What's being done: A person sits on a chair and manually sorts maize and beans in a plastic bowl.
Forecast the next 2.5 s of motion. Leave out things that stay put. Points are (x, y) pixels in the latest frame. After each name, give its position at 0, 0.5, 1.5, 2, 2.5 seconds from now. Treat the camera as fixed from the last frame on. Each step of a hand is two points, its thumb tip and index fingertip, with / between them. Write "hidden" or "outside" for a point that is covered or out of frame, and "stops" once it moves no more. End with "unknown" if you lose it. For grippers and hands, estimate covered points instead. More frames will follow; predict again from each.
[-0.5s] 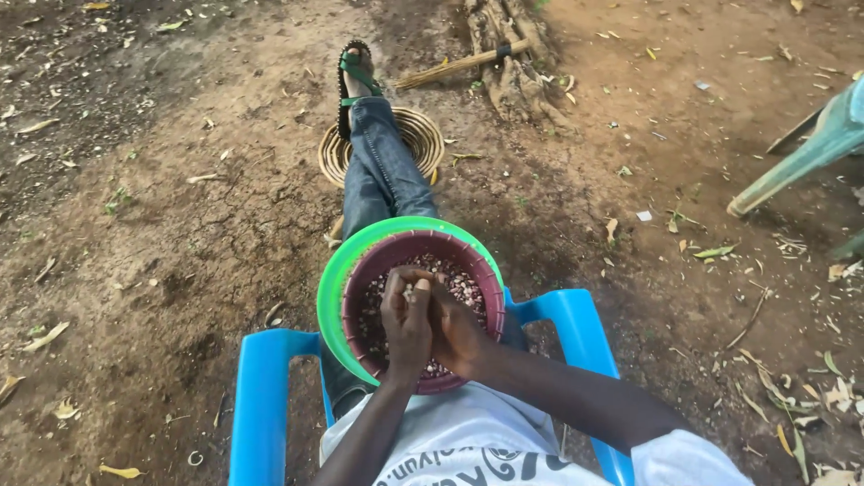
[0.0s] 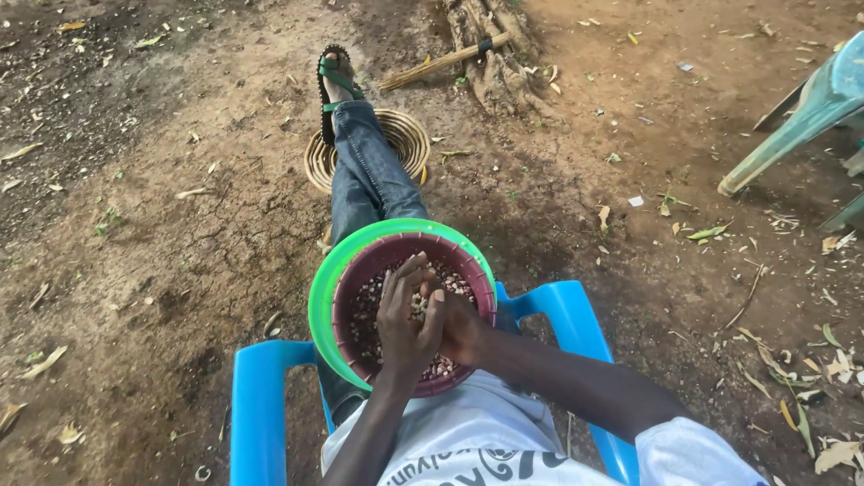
handful of pale maize kernels: (419, 305) (483, 223) hidden hidden hidden
left hand: (441, 291)/(435, 277) (427, 284)/(427, 276) (420, 324)/(412, 297) (405, 297)/(404, 275) (429, 316)/(431, 289)
right hand: (431, 265)/(411, 279) (511, 194)/(475, 201) (431, 303)/(422, 274) (425, 307)/(411, 285) (449, 350)/(448, 335)

